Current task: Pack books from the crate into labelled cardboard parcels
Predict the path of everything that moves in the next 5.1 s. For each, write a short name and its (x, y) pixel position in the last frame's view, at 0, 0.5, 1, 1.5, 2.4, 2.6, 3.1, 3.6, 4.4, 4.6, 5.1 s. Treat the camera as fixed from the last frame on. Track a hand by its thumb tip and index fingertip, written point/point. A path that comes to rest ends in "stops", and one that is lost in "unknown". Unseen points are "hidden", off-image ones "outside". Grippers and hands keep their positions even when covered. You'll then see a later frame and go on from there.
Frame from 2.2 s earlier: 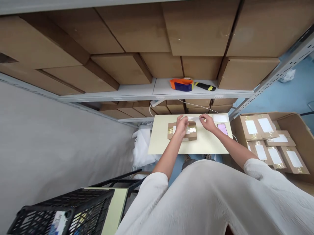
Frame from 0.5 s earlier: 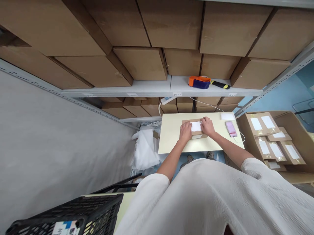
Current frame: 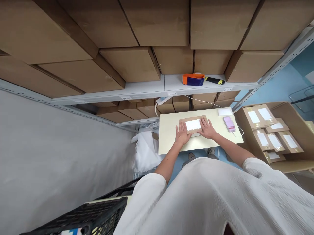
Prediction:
small taped cardboard parcel: (193, 126) (195, 126) (227, 125) (267, 136) (293, 122) (284, 116) (277, 112) stops
white shipping label: (193, 125) (195, 125) (227, 125) (268, 135) (294, 121) (284, 115) (277, 110) stops
left hand: (192, 133)/(186, 122) (194, 134)/(186, 123) (224, 133)/(221, 120) (265, 142)/(266, 128) (286, 121)/(294, 111) (277, 114)/(285, 105) (264, 114)/(264, 112) (266, 117)/(267, 115) (261, 140)/(259, 134) (251, 141)/(249, 134) (209, 149)/(206, 141)
right hand: (196, 131)/(198, 121) (201, 134)/(205, 121) (232, 135)/(240, 124) (272, 148)/(285, 142) (293, 129)/(309, 129) (284, 122)/(296, 122) (268, 118)/(271, 119) (270, 120)/(268, 121) (267, 141)/(263, 138) (257, 140)/(254, 137) (217, 144)/(213, 142)

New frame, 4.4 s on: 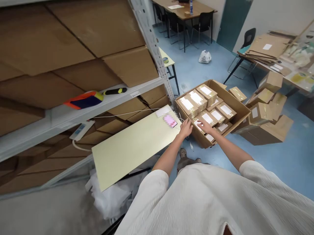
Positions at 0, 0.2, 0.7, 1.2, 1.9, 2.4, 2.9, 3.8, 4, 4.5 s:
left hand: (192, 125)/(191, 120) (182, 131)/(181, 124) (139, 163)/(136, 155) (80, 232)/(73, 224) outside outside outside outside outside outside
right hand: (196, 123)/(196, 122) (187, 127)/(186, 126) (145, 154)/(143, 152) (87, 210)/(86, 209) outside outside outside unknown

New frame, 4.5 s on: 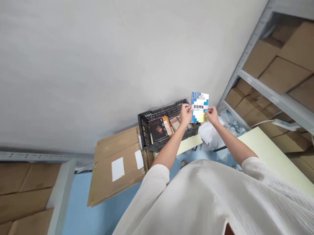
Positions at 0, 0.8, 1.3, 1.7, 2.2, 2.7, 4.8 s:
blue, white and yellow book: (200, 107) (249, 146) (253, 147) (254, 146) (254, 145) (258, 148) (265, 143)
left hand: (192, 109)/(190, 106) (243, 142)/(244, 139) (250, 144)/(250, 142) (246, 144)/(249, 143) (248, 147)/(249, 143) (250, 149)/(253, 146) (260, 141)/(262, 139)
right hand: (205, 111)/(207, 109) (253, 152)/(255, 150) (257, 156)/(260, 154) (258, 153)/(260, 154) (256, 151)/(257, 153) (260, 153)/(262, 156) (266, 148)/(264, 150)

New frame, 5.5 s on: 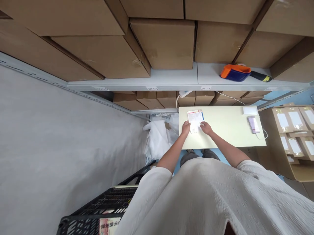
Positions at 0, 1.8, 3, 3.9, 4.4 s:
blue, white and yellow book: (196, 121) (192, 121) (188, 117) stops
orange and blue tape dispenser: (235, 73) (235, 73) (235, 73) (234, 74) (237, 80)
left hand: (191, 123)/(190, 121) (190, 127)/(189, 123) (185, 135)/(187, 126) (207, 127)/(206, 118) (216, 133)/(215, 126)
right hand: (200, 125)/(200, 123) (196, 134)/(194, 130) (194, 137)/(191, 129) (239, 78)/(239, 72) (242, 89)/(239, 83)

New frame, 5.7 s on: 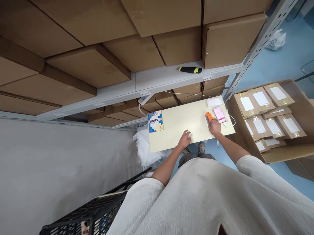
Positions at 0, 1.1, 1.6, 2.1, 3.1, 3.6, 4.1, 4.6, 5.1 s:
white foam wrapping sheet: hidden hidden hidden (131, 158) (147, 144) (131, 149) (133, 141) (171, 132) (181, 131)
left hand: (190, 137)/(191, 132) (167, 156)/(165, 149) (155, 189)/(153, 181) (148, 169)/(145, 165) (154, 151)/(152, 149) (133, 155)/(126, 153) (129, 148)/(129, 144) (159, 140)/(157, 138) (170, 143)/(170, 139)
right hand: (210, 125)/(210, 124) (174, 141)/(172, 138) (157, 174)/(156, 171) (144, 154)/(144, 153) (149, 142)/(149, 141) (125, 152)/(126, 151) (128, 145)/(128, 138) (170, 124)/(166, 120) (182, 122)/(180, 120)

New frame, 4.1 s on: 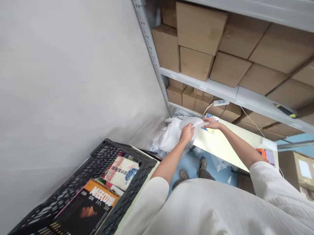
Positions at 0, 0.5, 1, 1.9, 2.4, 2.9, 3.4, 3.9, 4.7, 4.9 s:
blue, white and yellow book: (211, 121) (211, 121) (211, 121) (211, 121) (210, 123) (210, 123) (209, 123) (220, 120) (218, 143) (218, 144)
white foam wrapping sheet: (194, 125) (218, 140) (219, 145) (210, 146) (211, 150) stops
left hand: (193, 128)/(194, 125) (214, 139)/(211, 136) (214, 148)/(215, 144) (205, 140)/(207, 132) (203, 142)/(208, 133) (204, 141)/(208, 133) (203, 141)/(208, 133) (204, 141)/(208, 133) (212, 146)/(212, 139) (212, 148)/(212, 142)
right hand: (201, 126)/(201, 122) (231, 134)/(227, 129) (233, 139)/(230, 136) (221, 139)/(219, 138) (214, 129)/(214, 129) (213, 127)/(214, 128) (213, 127)/(214, 127) (225, 125)/(224, 124) unknown

